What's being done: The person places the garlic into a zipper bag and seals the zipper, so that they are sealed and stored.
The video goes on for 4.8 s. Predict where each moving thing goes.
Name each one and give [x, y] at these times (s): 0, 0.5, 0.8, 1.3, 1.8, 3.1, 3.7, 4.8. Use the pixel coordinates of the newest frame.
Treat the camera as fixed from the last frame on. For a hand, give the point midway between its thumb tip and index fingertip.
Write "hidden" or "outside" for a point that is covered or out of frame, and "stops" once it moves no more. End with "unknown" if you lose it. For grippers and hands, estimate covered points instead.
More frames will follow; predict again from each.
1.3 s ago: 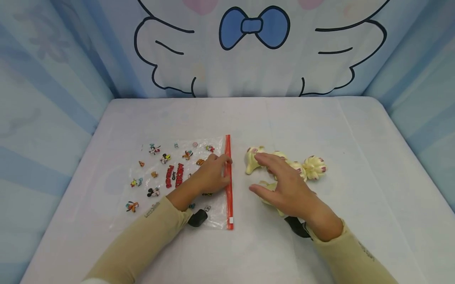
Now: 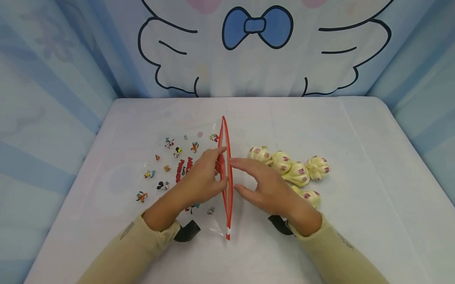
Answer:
clear cartoon-printed bag with red zipper: [188, 175] [193, 174] [194, 173] [197, 168] [203, 163] [197, 168] stops
left hand: [229, 162] [229, 164] [221, 160] [209, 153] [192, 152] [204, 155] [207, 150] [209, 150]
right hand: [234, 174] [232, 172] [234, 171] [234, 171] [238, 170] [241, 169] [266, 176] [274, 190]

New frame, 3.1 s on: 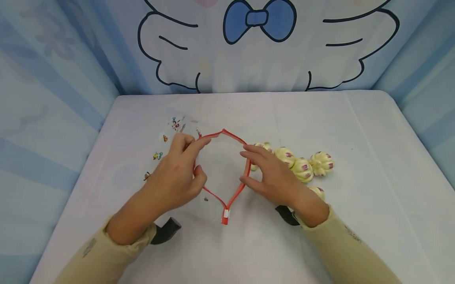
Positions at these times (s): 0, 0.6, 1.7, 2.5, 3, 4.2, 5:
cream garlic bulb with purple marks: [284, 186] [284, 186] [276, 190] [267, 172] [240, 165] [224, 162] [201, 162]
right hand: [243, 166] [269, 173] [277, 187] [270, 172] [246, 164] [235, 162] [237, 163]

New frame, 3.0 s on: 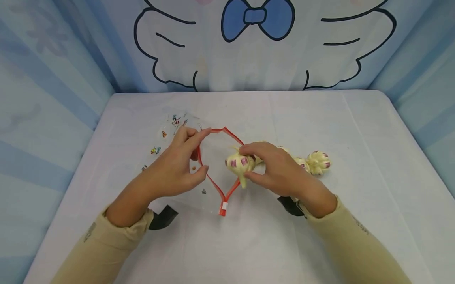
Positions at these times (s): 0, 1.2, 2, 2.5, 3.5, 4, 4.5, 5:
cream garlic bulb with purple marks: [240, 164] [223, 162] [199, 164] stops
cream garlic bulb with purple marks: [309, 197] [309, 197] [309, 197] [309, 197] [309, 197] [306, 196] [303, 195] [292, 189]
right hand: [245, 163] [233, 161] [236, 162] [256, 163] [307, 186] [305, 192] [302, 192] [293, 187]

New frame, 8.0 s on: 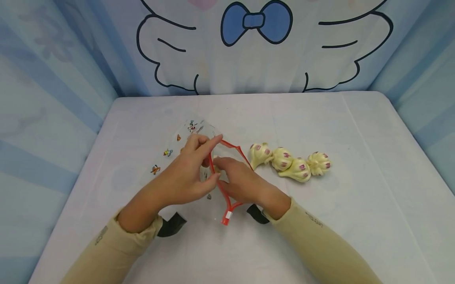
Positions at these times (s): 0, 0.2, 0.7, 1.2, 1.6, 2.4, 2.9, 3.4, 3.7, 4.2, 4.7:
cream garlic bulb with purple marks: [299, 170] [299, 170] [299, 170] [299, 170] [298, 169] [298, 183] [294, 189] [293, 191] [287, 188] [273, 186] [258, 183]
right hand: [216, 172] [219, 173] [241, 172] [285, 165] [298, 168] [300, 180] [293, 187] [290, 189] [287, 188] [276, 186] [261, 184]

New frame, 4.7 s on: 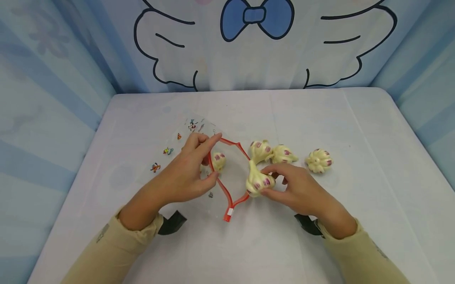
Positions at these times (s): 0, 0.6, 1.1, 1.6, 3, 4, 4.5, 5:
cream garlic bulb with purple marks: [259, 182] [238, 179] [228, 177] [225, 172] [208, 176] stops
right hand: [262, 183] [242, 180] [229, 178] [226, 173] [218, 177] [242, 175] [272, 153] [279, 152]

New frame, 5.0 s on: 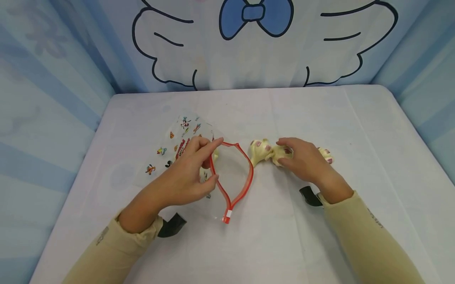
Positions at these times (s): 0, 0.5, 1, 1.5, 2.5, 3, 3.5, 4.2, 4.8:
cream garlic bulb with purple marks: [282, 155] [281, 161] [280, 166] [279, 169] [270, 169] [254, 183] [262, 202] [261, 194] [242, 175]
right hand: [279, 151] [280, 157] [283, 163] [279, 168] [270, 168] [258, 175] [254, 191] [261, 192] [244, 175]

